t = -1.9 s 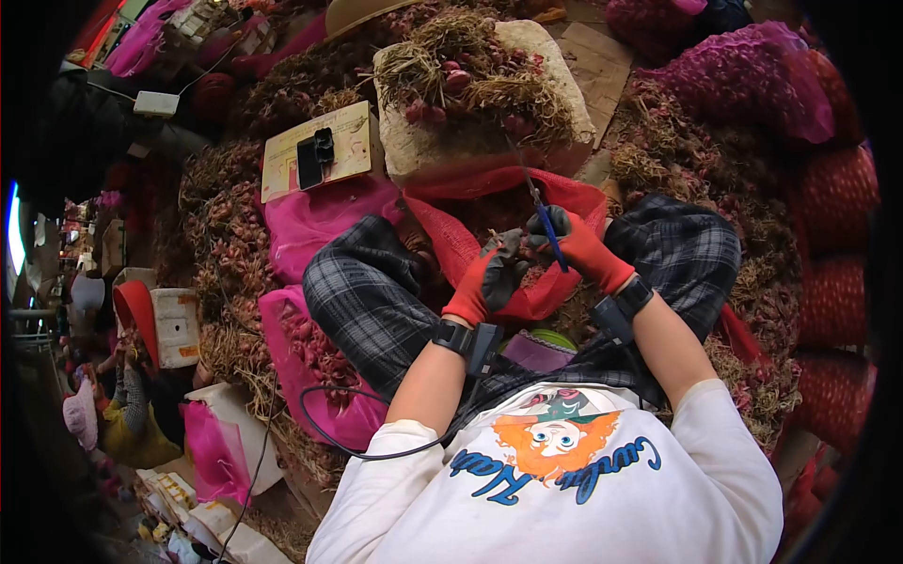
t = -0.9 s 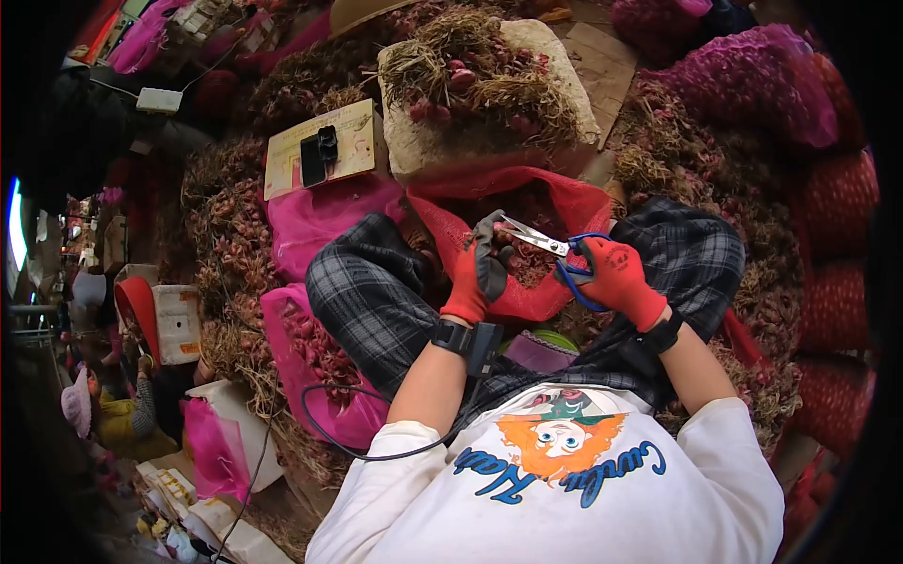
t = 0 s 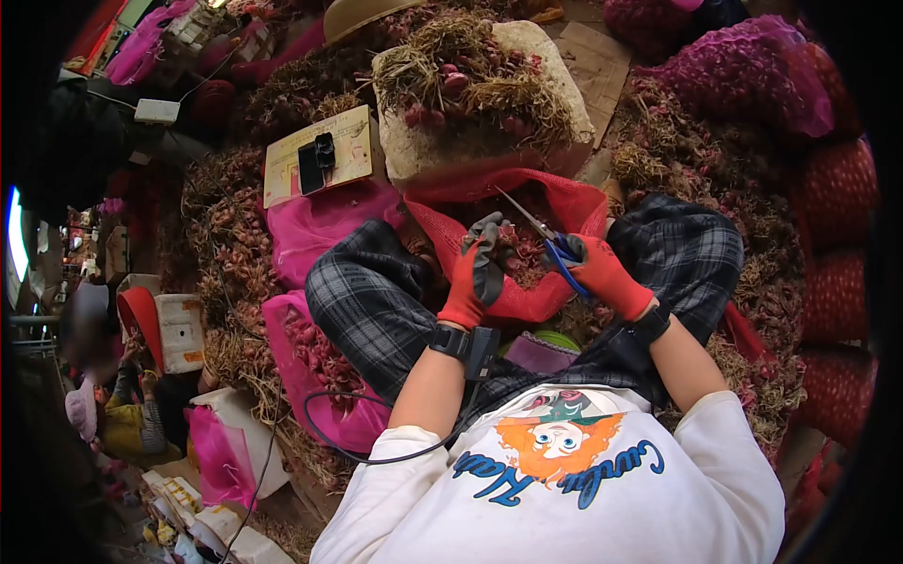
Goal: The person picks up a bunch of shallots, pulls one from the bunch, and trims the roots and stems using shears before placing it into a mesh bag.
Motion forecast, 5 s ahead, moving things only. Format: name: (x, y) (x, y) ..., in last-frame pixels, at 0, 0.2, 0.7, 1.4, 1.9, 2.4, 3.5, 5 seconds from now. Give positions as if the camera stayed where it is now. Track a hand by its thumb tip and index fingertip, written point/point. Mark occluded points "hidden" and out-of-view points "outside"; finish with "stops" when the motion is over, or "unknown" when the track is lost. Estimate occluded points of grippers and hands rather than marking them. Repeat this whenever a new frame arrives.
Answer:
blue-handled shears: (549, 238) (543, 199) (558, 206) (533, 211) (540, 215) (545, 225) (545, 233) (555, 206)
small red shallot: (498, 228) (519, 237) (517, 238) (515, 242) (524, 248) (533, 250) hidden hidden
left hand: (489, 228)/(498, 218) (512, 235)/(521, 226) (499, 237)/(502, 222) (515, 249)/(513, 227) (521, 240)/(528, 236) (519, 244)/(525, 230) (284, 383)/(300, 367) (274, 435)/(275, 429)
right hand: (551, 268)/(554, 243) (542, 246)/(543, 216) (544, 237)/(539, 225) (526, 242)/(522, 236) (540, 244)/(535, 229) (540, 256)/(539, 253) (543, 246)/(539, 243) (559, 228)/(554, 221)

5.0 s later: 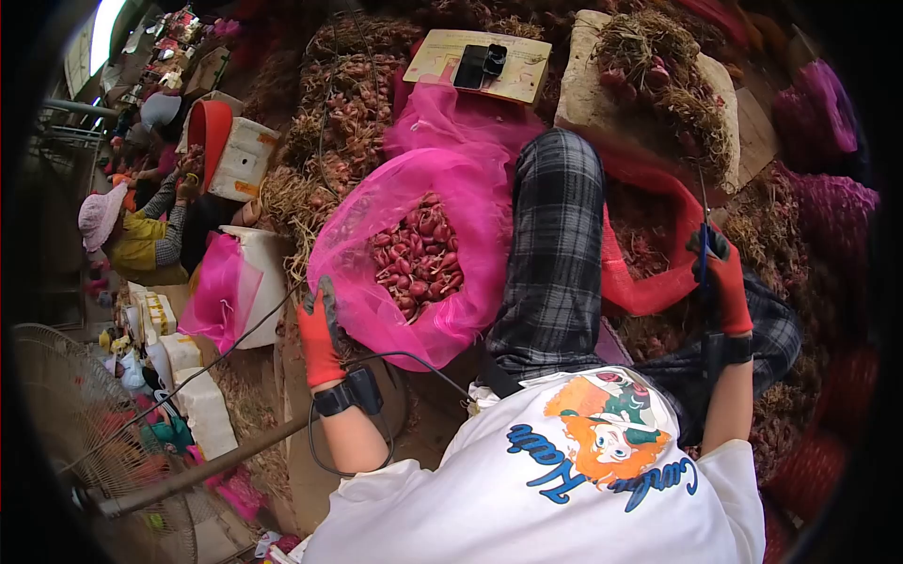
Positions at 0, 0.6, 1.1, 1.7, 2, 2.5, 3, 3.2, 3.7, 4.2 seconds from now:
blue-handled shears: (704, 226) (751, 226) (744, 181) (735, 163) (717, 160) (719, 160) (720, 167) (713, 166) (697, 147) (719, 180)
shallot cluster with dry roots: hidden hidden hidden hidden hidden (676, 117) (669, 120) (670, 120) (674, 114) (665, 187)
pink mesh bag of trimmed shallots: (413, 259) (415, 210) stops
left hand: (314, 292)/(316, 286) (450, 300)/(446, 302) (695, 132)/(694, 143) (684, 124)/(669, 107) (684, 162)/(667, 112) (676, 128)/(671, 113) (663, 122)/(666, 119) (661, 121)/(667, 120) (667, 120)/(672, 116) (662, 169)/(672, 184)
right hand: (699, 245)/(695, 237) (746, 241)/(740, 236) (745, 197)/(752, 203) (736, 168)/(736, 184) (720, 167)/(717, 183) (719, 164)/(724, 182) (724, 174)/(711, 192) (718, 174)/(706, 196) (699, 147)/(702, 167) (712, 199)/(702, 199)

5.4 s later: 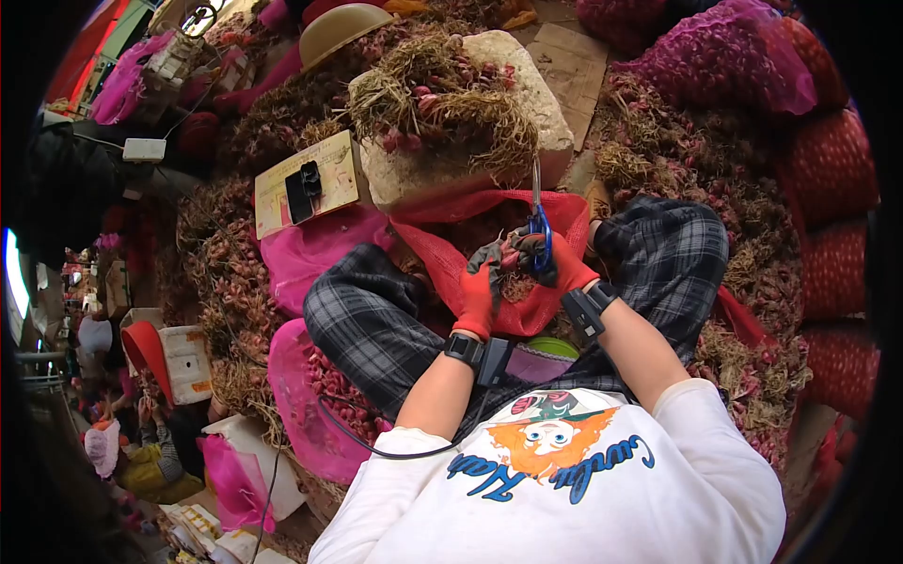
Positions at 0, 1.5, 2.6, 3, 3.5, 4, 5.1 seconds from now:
blue-handled shears: (538, 214) (518, 213) (553, 201) (555, 207) (558, 208) (533, 196) (512, 267)
shallot cluster with dry roots: (508, 255) (503, 264) (508, 257) (489, 249) (489, 255) (507, 254) (458, 230)
left hand: (499, 253)/(501, 243) (493, 253)/(515, 248) (489, 251)/(497, 241) (477, 245)/(484, 240) (478, 247)/(480, 249) (479, 243)/(492, 243) (431, 230)/(444, 224)
right hand: (523, 242)/(518, 236) (519, 261)/(509, 238) (544, 239)/(534, 239) (553, 230)/(551, 219) (550, 236)/(546, 224) (527, 223)/(523, 220) (516, 293)/(521, 278)

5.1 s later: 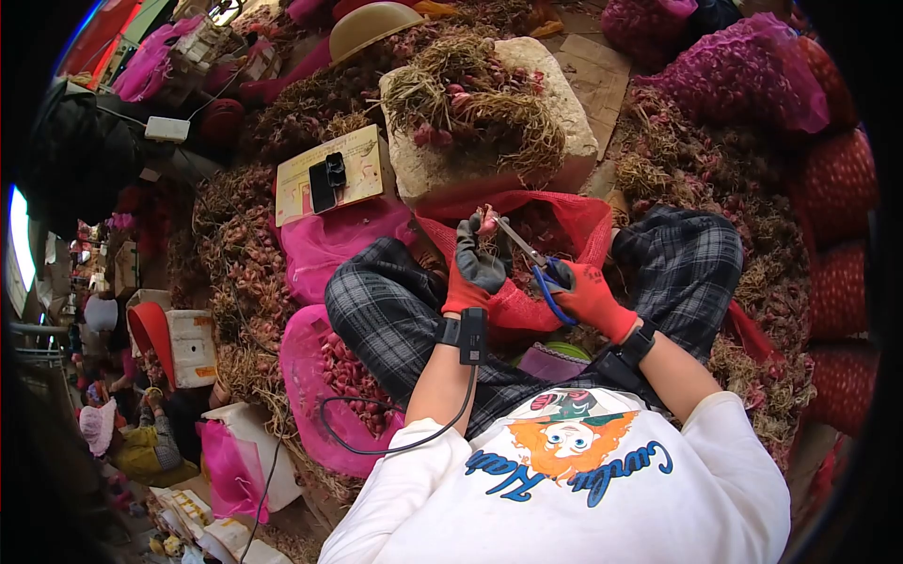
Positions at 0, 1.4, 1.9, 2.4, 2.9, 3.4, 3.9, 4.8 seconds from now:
blue-handled shears: (539, 262) (550, 268) (587, 244) (564, 251) (589, 211) (579, 216) (570, 227) (575, 214)
shallot cluster with dry roots: (487, 224) (499, 226) (411, 210) (305, 327) (557, 238) (553, 247) (555, 245) (533, 226)
left hand: (460, 222)/(473, 217) (478, 219)/(506, 209) (392, 233)/(419, 226) (305, 345)/(312, 323) (555, 252)/(561, 233) (538, 232)/(555, 241) (544, 256)/(551, 251) (516, 225)/(531, 227)
right hand: (542, 288)/(546, 274) (553, 293)/(555, 281) (583, 262)/(576, 261) (559, 272)/(553, 267) (584, 239)/(571, 233) (568, 241)/(564, 235) (568, 257)/(560, 235) (569, 238)/(573, 217)

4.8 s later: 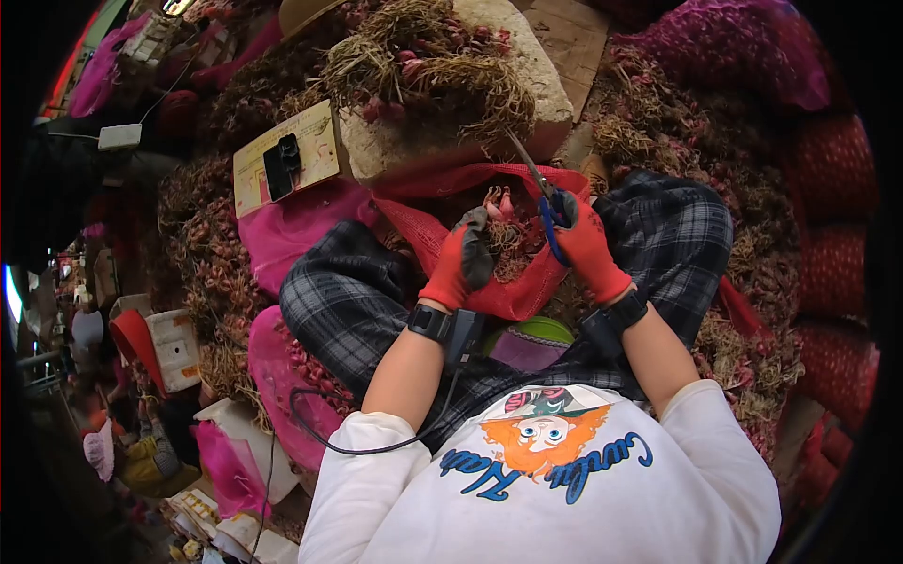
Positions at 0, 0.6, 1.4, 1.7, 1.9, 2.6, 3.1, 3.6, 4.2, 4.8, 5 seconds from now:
blue-handled shears: (546, 193) (529, 204) (540, 209) (544, 210) (529, 217) (561, 198) (547, 197) (553, 192) (559, 192) (577, 182) (548, 206)
shallot cluster with dry roots: (498, 209) (516, 231) (523, 243) (516, 236) (516, 242) (511, 204) (510, 210) (522, 217) (527, 218) (530, 196) (514, 213)
left hand: (478, 207)/(495, 210) (509, 231)/(512, 229) (513, 259)/(522, 238) (507, 244)/(513, 225) (510, 244)/(516, 229) (496, 221)/(494, 202) (497, 227)/(506, 217) (502, 229)/(504, 211) (514, 238)/(510, 211) (494, 232)/(507, 233) (507, 236)/(519, 234)
right hand: (540, 221)/(543, 196) (529, 235)/(524, 209) (538, 243)/(533, 230) (538, 242)/(531, 217) (533, 251)/(524, 222) (547, 211)/(546, 196) (532, 219)/(530, 205) (536, 221)/(526, 212) (544, 220)/(535, 207) (549, 210)/(552, 187) (532, 225)/(534, 203)

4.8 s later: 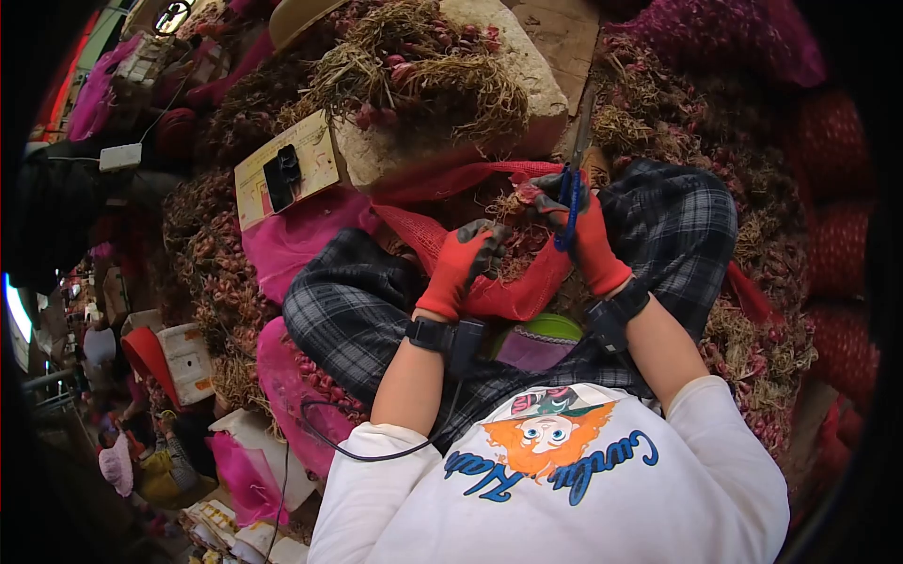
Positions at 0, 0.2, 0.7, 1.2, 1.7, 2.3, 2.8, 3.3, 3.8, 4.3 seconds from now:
blue-handled shears: (573, 176) (545, 203) (533, 200) (554, 190) (542, 239) (542, 240) (530, 246) (542, 223) (532, 208) (530, 222)
shallot cluster with dry roots: (525, 193) (511, 212) (509, 231) (518, 238) (467, 216) (476, 233) (471, 228) (471, 233) (492, 250) (499, 260)
left hand: (492, 232)/(505, 232) (504, 236)/(517, 233) (496, 236)/(510, 232) (514, 237)/(529, 237) (452, 214)/(467, 211) (479, 233)/(485, 233) (482, 246)/(476, 222) (459, 224)/(477, 220) (479, 234)/(501, 240) (491, 247)/(517, 257)
right hand: (545, 207)/(547, 183) (529, 223)/(531, 201) (527, 225)/(531, 201) (540, 217)/(533, 208) (538, 263)/(554, 234) (543, 266)/(553, 250) (531, 271)/(541, 253) (536, 248)/(534, 242) (526, 240)/(525, 224) (518, 259)/(513, 239)

